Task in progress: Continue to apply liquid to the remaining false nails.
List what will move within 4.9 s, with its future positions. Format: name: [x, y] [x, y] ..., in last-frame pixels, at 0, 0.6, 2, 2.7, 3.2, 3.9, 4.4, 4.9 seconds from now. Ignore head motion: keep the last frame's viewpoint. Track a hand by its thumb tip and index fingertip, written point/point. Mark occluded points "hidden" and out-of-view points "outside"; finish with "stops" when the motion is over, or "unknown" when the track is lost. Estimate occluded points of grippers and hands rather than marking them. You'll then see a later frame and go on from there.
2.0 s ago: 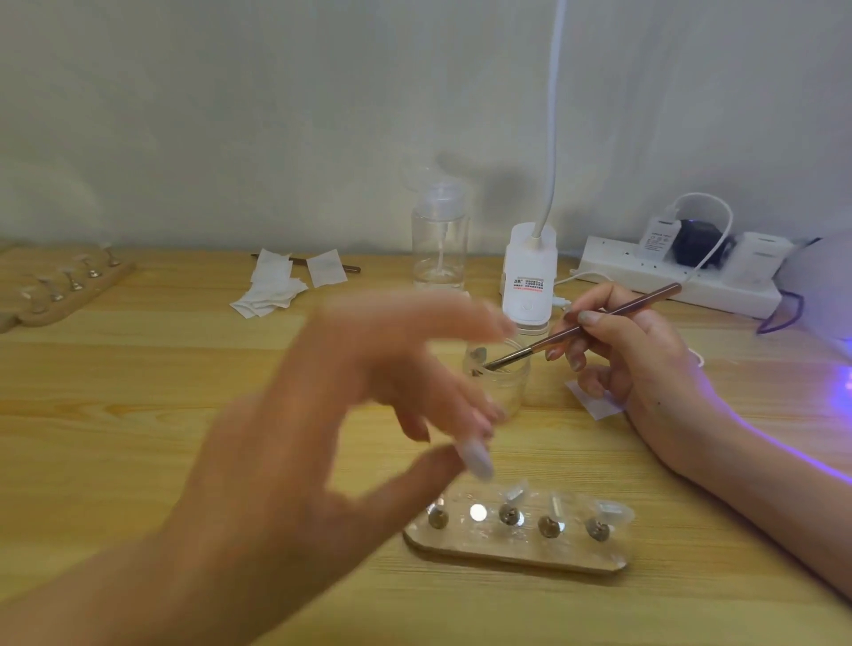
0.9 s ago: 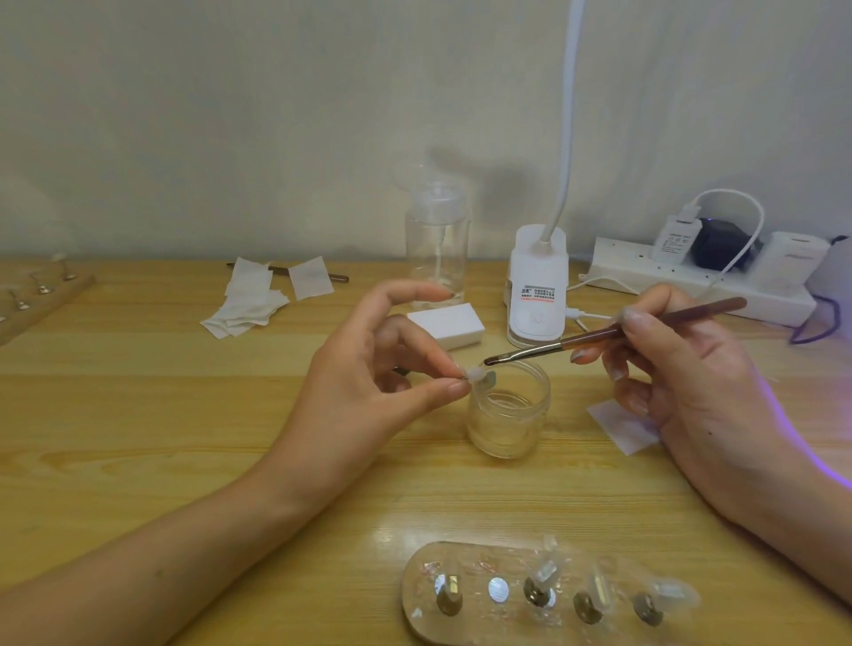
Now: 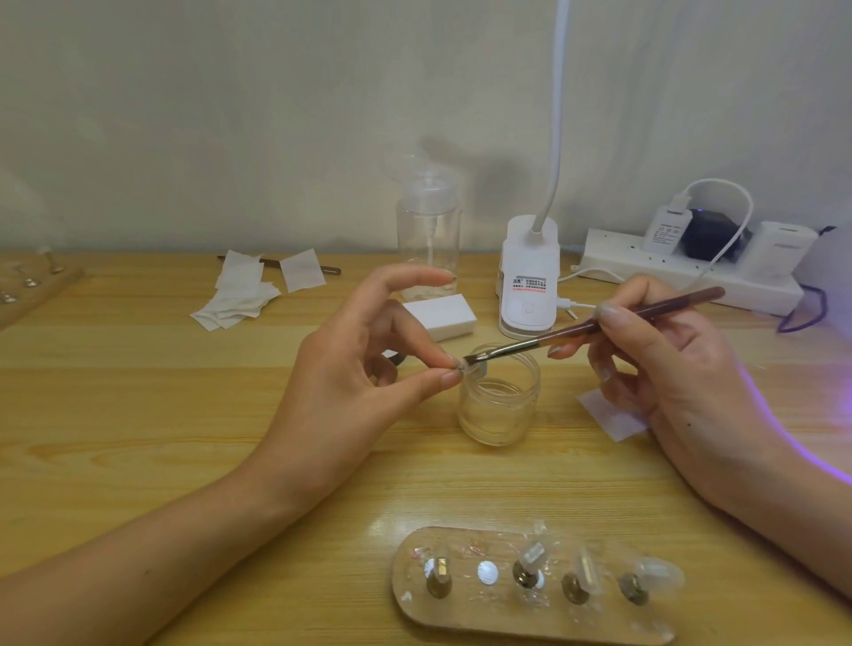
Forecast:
brown-handled nail brush: [595, 325] [602, 325] [619, 317] [614, 320] [596, 329] [625, 319] [612, 324] [608, 326]
left hand: [464, 364]/[448, 271] [465, 366]/[449, 278] [472, 381]/[449, 285] [460, 360]/[446, 281] [460, 364]/[446, 286] [467, 368]/[459, 293] stops
right hand: [595, 301]/[616, 325] [609, 304]/[623, 323] [622, 298]/[638, 320] [586, 305]/[588, 328] [561, 324]/[555, 327] [626, 299]/[630, 310] [614, 293]/[634, 317] [610, 298]/[625, 319]

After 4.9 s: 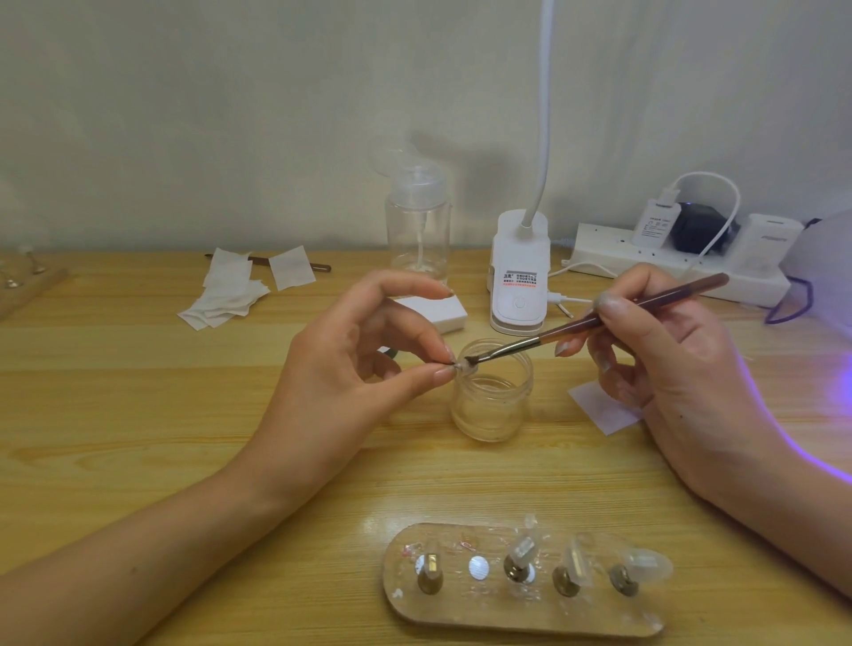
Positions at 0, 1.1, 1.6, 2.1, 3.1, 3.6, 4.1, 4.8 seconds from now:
left hand: [458, 366]/[450, 290] [460, 379]/[443, 298] [464, 383]/[443, 299] [463, 383]/[445, 300] [465, 382]/[443, 298] [464, 379]/[442, 291] [461, 372]/[445, 293] [456, 366]/[436, 260]

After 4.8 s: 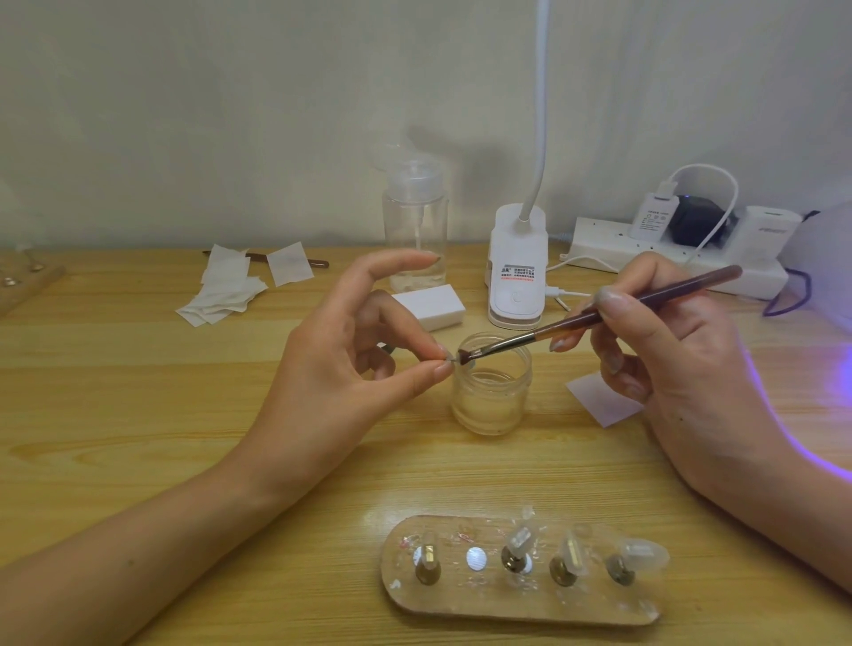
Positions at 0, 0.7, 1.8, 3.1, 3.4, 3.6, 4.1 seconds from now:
brown-handled nail brush: [599, 313] [599, 313] [612, 313] [620, 312] stops
clear false nail on metal peg: [455, 357] [456, 357] [454, 356] hidden [494, 583] [482, 561] [473, 547]
left hand: [454, 359]/[432, 254] [454, 358]/[442, 265] [455, 359]/[447, 275] unknown

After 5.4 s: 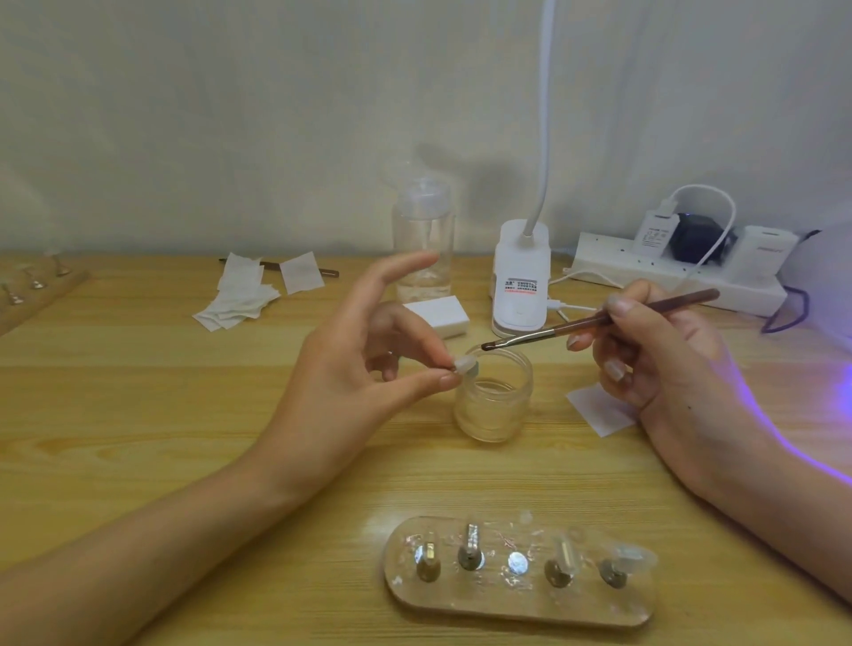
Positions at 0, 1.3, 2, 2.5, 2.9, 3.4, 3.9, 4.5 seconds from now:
left hand: [468, 370]/[440, 249] [461, 365]/[446, 270] [465, 375]/[452, 288] [470, 379]/[449, 285] [469, 379]/[451, 290] [470, 378]/[454, 282] [471, 377]/[456, 287] [471, 379]/[456, 290]
right hand: [606, 289]/[631, 319] [592, 296]/[620, 323] [605, 297]/[623, 324] [596, 305]/[611, 329] [605, 299]/[620, 321] [604, 295]/[620, 323] [598, 303]/[614, 324] [597, 309]/[614, 332]

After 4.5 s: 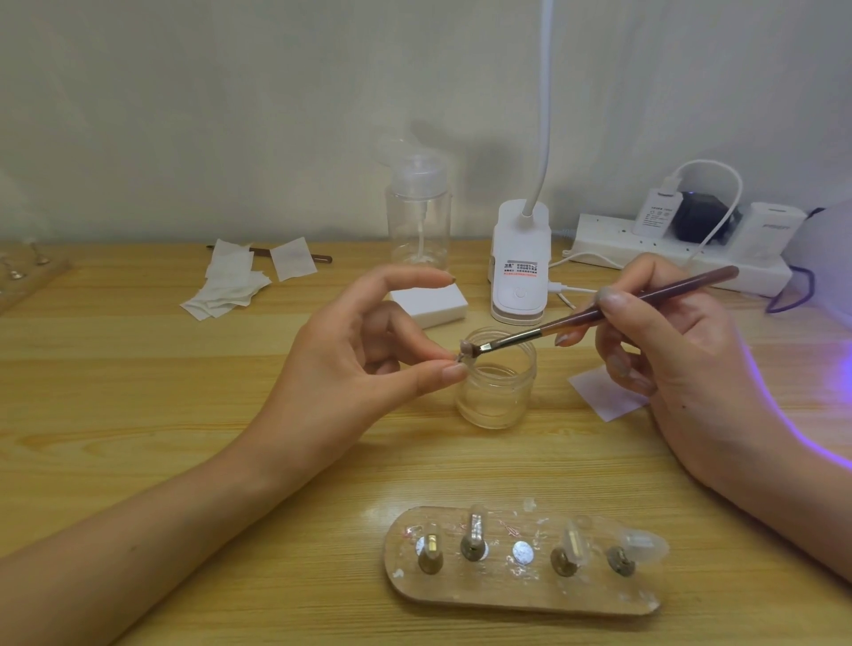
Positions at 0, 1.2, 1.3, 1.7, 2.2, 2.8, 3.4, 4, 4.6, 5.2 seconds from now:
brown-handled nail brush: [604, 310] [612, 309] [611, 303] [605, 304] [595, 309] [610, 302] [605, 309] [614, 303] [623, 302] [617, 307]
left hand: [473, 363]/[454, 272] [463, 351]/[459, 265] [463, 350]/[459, 265] [460, 348]/[463, 268] [462, 351]/[464, 275] [460, 350]/[463, 276] [460, 349]/[459, 277] [463, 350]/[463, 274] stops
right hand: [603, 288]/[622, 311] [613, 283]/[632, 305] [616, 277]/[634, 303] [608, 276]/[627, 303] [600, 278]/[620, 307] [607, 275]/[630, 302] [597, 281]/[617, 309] [614, 279]/[630, 302] [617, 279]/[637, 301] [610, 286]/[625, 308]

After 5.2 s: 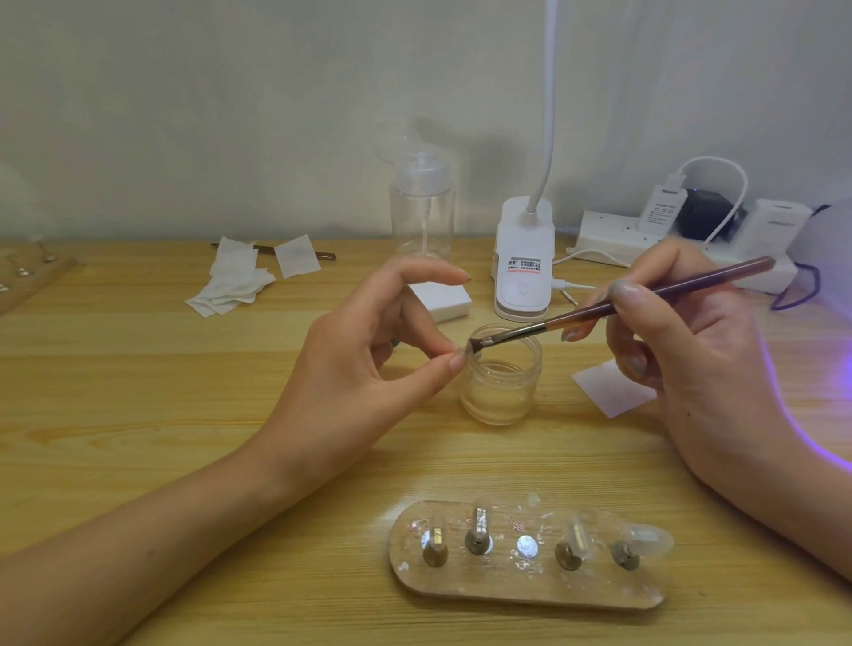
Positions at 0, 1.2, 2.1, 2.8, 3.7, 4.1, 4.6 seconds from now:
right hand: [615, 283]/[630, 305] [609, 286]/[626, 305] [625, 279]/[642, 303] [626, 278]/[645, 304] [613, 280]/[631, 304] [606, 276]/[629, 304] [631, 271]/[651, 298]

